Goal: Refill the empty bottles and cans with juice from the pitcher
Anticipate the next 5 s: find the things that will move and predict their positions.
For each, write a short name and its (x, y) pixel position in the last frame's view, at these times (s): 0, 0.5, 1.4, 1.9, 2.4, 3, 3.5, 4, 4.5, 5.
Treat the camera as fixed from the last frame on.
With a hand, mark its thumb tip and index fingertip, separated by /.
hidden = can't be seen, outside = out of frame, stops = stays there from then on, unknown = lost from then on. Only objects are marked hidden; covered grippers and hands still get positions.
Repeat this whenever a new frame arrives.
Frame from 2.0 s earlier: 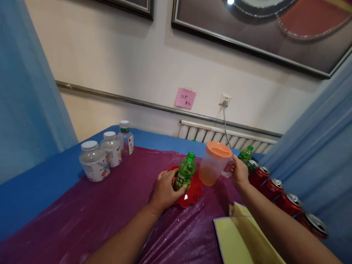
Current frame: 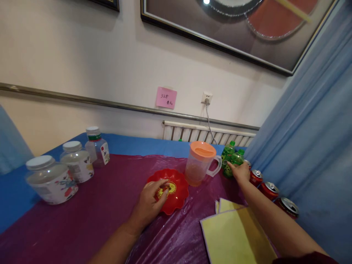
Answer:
clear bottle with pink fruit label: (52, 181) (52, 181) (52, 181) (52, 181) (104, 181) (152, 180) (156, 187) stops
white bottle cap: (40, 162) (40, 162) (40, 162) (40, 162) (110, 169) (169, 175) (181, 189) stops
left hand: (165, 191)/(169, 182) (165, 191)/(169, 183) (122, 170)/(122, 168) (87, 173)/(64, 167) unknown
right hand: (228, 162)/(238, 163) (229, 163)/(238, 165) outside outside outside (183, 188)/(181, 181) (180, 193)/(180, 187) (178, 198)/(179, 185) (181, 195)/(180, 184) (180, 196)/(180, 182)

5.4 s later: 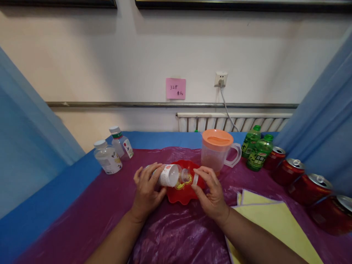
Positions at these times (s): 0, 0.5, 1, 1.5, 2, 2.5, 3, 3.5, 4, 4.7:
clear pitcher with orange lid: (215, 152) (215, 152) (215, 152) (215, 152) (215, 152) (214, 154) (218, 143) (213, 145) (209, 144) (208, 143)
clear bottle with pink fruit label: (169, 175) (154, 169) (134, 163) (126, 162) (170, 169) (169, 173) (167, 176) (167, 178) stops
white bottle cap: (196, 179) (191, 188) (180, 240) (180, 232) (183, 230) stops
left hand: (165, 182)/(166, 167) (163, 176)/(154, 167) (140, 160)/(138, 158) (139, 159)/(138, 156) (177, 174)/(171, 161) (178, 179)/(172, 166) (179, 183)/(173, 167) (179, 186)/(175, 170) (180, 187)/(176, 171) (180, 188)/(176, 172)
right hand: (195, 185)/(194, 170) (190, 195)/(192, 186) (180, 253)/(180, 243) (181, 247)/(183, 237) (205, 211)/(204, 199) (232, 142)/(232, 153) (223, 114)/(235, 126) (203, 117)/(225, 123) (194, 122)/(216, 123) (189, 120)/(213, 121)

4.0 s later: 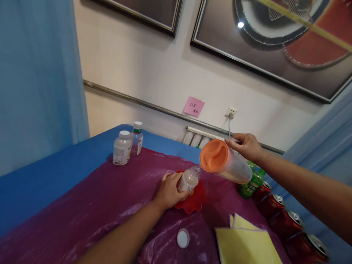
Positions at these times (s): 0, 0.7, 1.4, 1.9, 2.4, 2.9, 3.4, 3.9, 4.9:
clear pitcher with orange lid: (225, 161) (226, 160) (228, 158) stops
right hand: (225, 141)/(240, 147) (223, 139)/(239, 145) (226, 138)/(245, 142) (228, 136)/(245, 142) stops

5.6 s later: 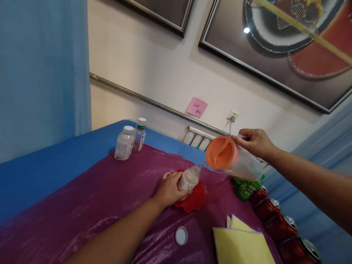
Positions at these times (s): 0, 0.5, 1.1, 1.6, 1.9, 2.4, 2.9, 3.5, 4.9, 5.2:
clear pitcher with orange lid: (233, 158) (233, 158) (232, 158) (232, 157) (232, 157) (228, 161) (224, 169) (221, 176) (229, 172) (229, 172)
white bottle cap: (181, 235) (181, 235) (181, 235) (181, 235) (181, 235) (181, 235) (181, 235) (181, 235) (201, 161) (195, 167)

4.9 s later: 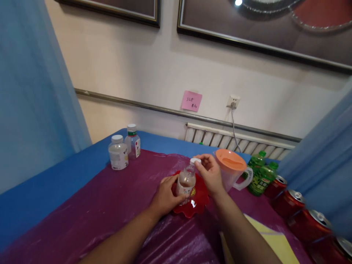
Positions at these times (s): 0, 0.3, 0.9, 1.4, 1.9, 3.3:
white bottle cap: (196, 161) (190, 169) (191, 172) stops
left hand: (186, 195)/(184, 176) (188, 196)/(185, 178) stops
right hand: (196, 162)/(200, 160) (191, 173)/(195, 170) (191, 177)/(192, 169) (188, 179)/(193, 168) (198, 174)/(198, 162) (189, 177)/(190, 166)

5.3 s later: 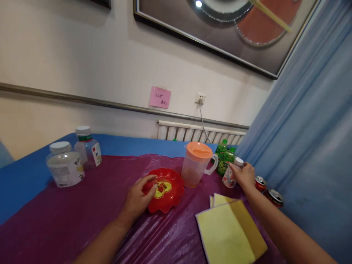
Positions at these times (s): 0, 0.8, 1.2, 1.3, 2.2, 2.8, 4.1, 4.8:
clear bottle with yellow fruit label: (66, 166) (66, 166) (63, 179) (73, 168) (158, 179) (157, 181) (150, 178) (157, 180)
white bottle cap: (60, 147) (60, 147) (65, 158) (89, 153) (175, 178) (177, 178) (186, 174) (179, 227)
right hand: (231, 162)/(242, 163) (53, 176)/(53, 162) (55, 165)/(60, 155) (85, 159)/(87, 149) (172, 184)/(175, 174) (176, 182)/(174, 173) (183, 178)/(186, 168) (185, 231)/(187, 225)

